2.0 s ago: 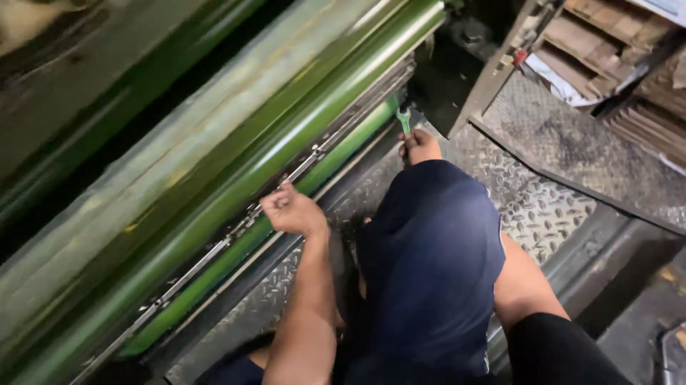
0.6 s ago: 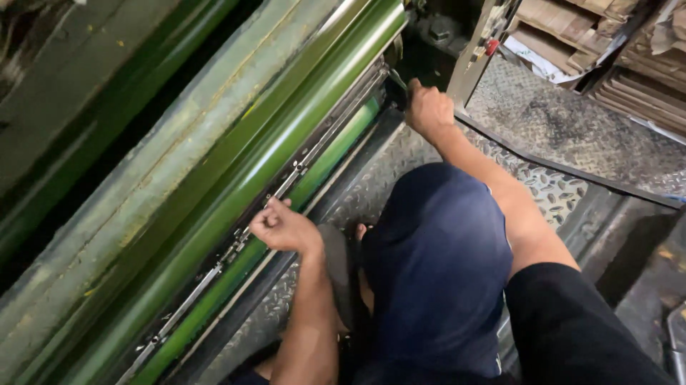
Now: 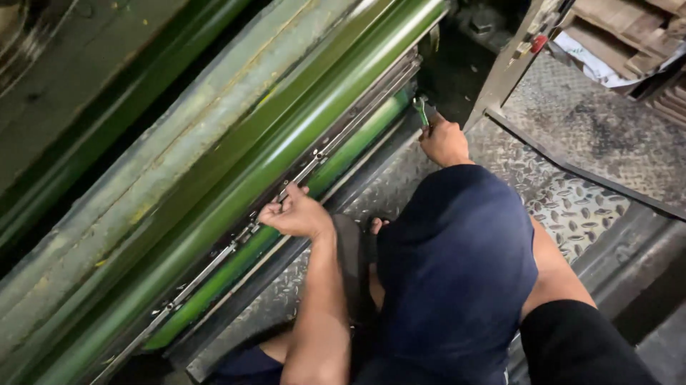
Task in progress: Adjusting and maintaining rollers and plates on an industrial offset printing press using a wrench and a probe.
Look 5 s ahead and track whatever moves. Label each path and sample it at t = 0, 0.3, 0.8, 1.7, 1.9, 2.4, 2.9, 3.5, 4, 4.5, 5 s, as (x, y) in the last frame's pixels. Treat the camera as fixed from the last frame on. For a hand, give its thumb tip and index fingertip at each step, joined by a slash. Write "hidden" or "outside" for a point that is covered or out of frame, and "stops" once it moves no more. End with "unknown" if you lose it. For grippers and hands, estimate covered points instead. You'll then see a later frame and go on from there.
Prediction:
open-end wrench: (423, 115) (422, 111) (416, 112) (419, 110) (416, 112) (416, 111) (420, 108) (424, 104) (429, 100) (423, 99) (417, 99)
left hand: (287, 181)/(275, 200) (288, 184)/(277, 201) (287, 185)/(277, 197) (297, 180)/(287, 195) (295, 181)/(286, 193) (295, 180)/(288, 193) (302, 178)/(290, 191) (432, 131)/(422, 106) (456, 108)/(440, 69) (474, 105)/(455, 61) (444, 97)/(426, 63)
right hand: (424, 128)/(428, 121) (421, 124)/(425, 120) (420, 124)/(423, 121) (420, 119)/(421, 118) (420, 122)/(420, 121) (419, 122)/(419, 124) (419, 120)/(418, 123) (431, 106)/(427, 110) (426, 106)/(421, 104) (423, 108)/(417, 101) (412, 112)/(413, 107)

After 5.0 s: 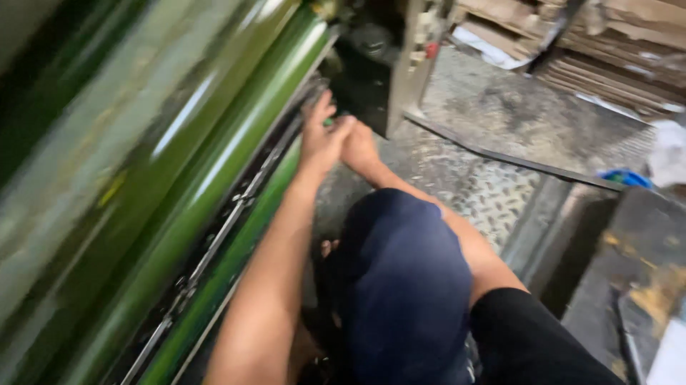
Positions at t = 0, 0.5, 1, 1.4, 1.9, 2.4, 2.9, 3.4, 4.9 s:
open-end wrench: (330, 123) (309, 129) (313, 117) (311, 117) (309, 117) (307, 116) (311, 121) (344, 99) (291, 120)
left hand: (348, 121)/(324, 91) (338, 130)/(310, 100) (334, 134)/(310, 101) (338, 136)/(311, 104) (339, 135)/(317, 102) (341, 136)/(322, 101) (339, 133)/(320, 101) (319, 226)/(319, 195) (257, 327)/(254, 303)
right hand: (328, 137)/(329, 131) (310, 144)/(311, 135) (308, 143)/(309, 132) (309, 146)/(310, 138) (314, 144)/(315, 138) (317, 135)/(318, 135) (318, 137)/(319, 131) (344, 114)/(338, 116) (289, 134)/(292, 89)

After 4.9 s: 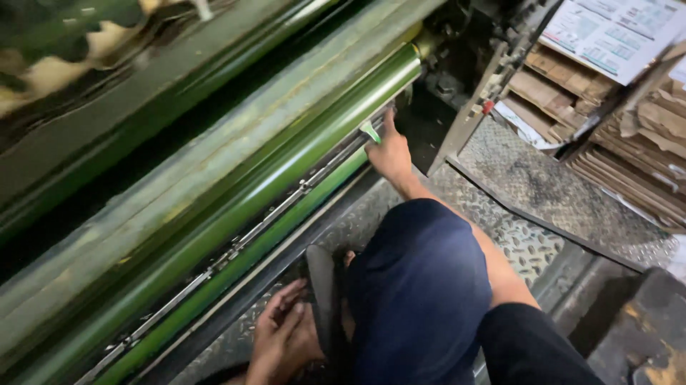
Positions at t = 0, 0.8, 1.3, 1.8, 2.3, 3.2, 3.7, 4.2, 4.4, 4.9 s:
open-end wrench: (374, 135) (379, 143) (381, 169) (425, 125) (418, 101) (427, 109) (384, 133) (389, 133) (393, 129) (386, 134)
left hand: (299, 305)/(300, 283) (261, 292)/(253, 290) (255, 281)/(254, 280) (230, 305)/(230, 300) (282, 336)/(281, 334) stops
right hand: (369, 145)/(383, 110) (369, 157)/(379, 124) (364, 167)/(369, 163) (417, 119)/(399, 129) (406, 93)/(402, 113) (405, 105)/(406, 115) (371, 135)/(374, 130) (370, 134)/(374, 131) (375, 135)/(381, 123) (390, 137)/(384, 142)

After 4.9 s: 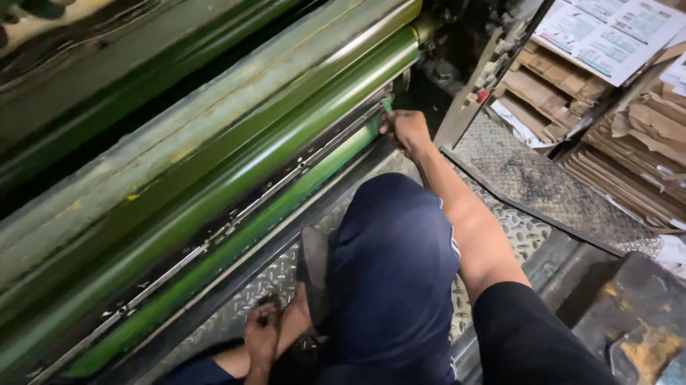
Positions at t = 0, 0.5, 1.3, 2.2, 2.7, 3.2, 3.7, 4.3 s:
open-end wrench: (388, 109) (397, 106) (393, 99) (421, 84) (420, 91) (400, 102) (397, 107) (422, 83)
right hand: (392, 112)/(385, 117) (401, 106)/(393, 115) (397, 105)/(393, 117) (407, 90)/(412, 95) (413, 96)/(402, 100) (400, 105)/(392, 112) (401, 106)/(396, 114) (409, 95)/(414, 99)

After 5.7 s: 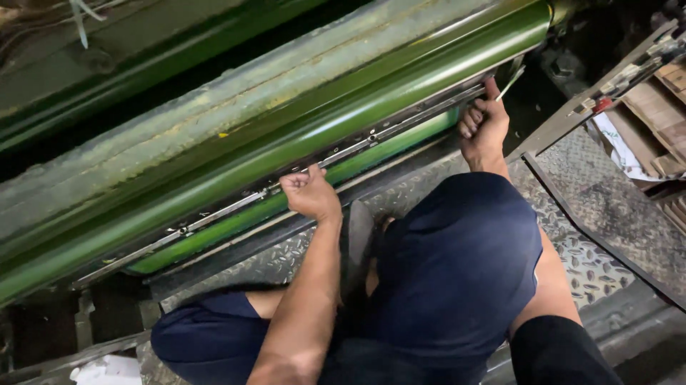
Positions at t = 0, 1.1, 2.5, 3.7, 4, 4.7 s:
open-end wrench: (506, 88) hidden (348, 212) (350, 208) (351, 212) (348, 222)
metal probe with bent tip: outside outside (550, 176) (473, 81) (534, 72) (515, 63)
left hand: (312, 163)/(306, 179) (357, 199)/(367, 191) (355, 217)/(357, 221) (363, 212)/(366, 219) (361, 219)/(365, 223) (358, 226)/(362, 229)
right hand: (482, 102)/(486, 73) (456, 204)/(457, 202) (561, 169)/(549, 167) (468, 92)/(472, 96) (513, 65)/(495, 80) (508, 55)/(503, 56)

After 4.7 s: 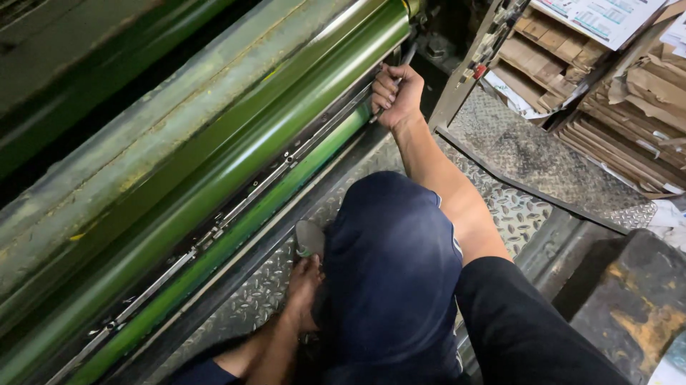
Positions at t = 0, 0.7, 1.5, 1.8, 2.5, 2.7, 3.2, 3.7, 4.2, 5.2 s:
open-end wrench: (303, 255) (302, 257) (302, 248) (305, 255) (179, 349) outside outside outside outside hidden
metal probe with bent tip: (397, 80) (378, 97) (377, 93) (380, 99) (371, 138) (368, 146) (360, 163) (352, 181) (415, 221) (513, 285)
left hand: (315, 256)/(320, 256) (313, 257)/(318, 256) (313, 253)/(318, 253) (315, 257)/(322, 256) (177, 340)/(186, 337) outside outside outside outside (354, 310)/(349, 297)
right hand: (392, 66)/(388, 68) (375, 103)/(377, 103) (376, 98)/(381, 96) (375, 103)/(381, 99) (228, 128)/(247, 132) (152, 170)/(172, 170) (193, 169)/(205, 170) (236, 225)/(241, 227) (243, 276)/(243, 281) (512, 290)/(514, 277)

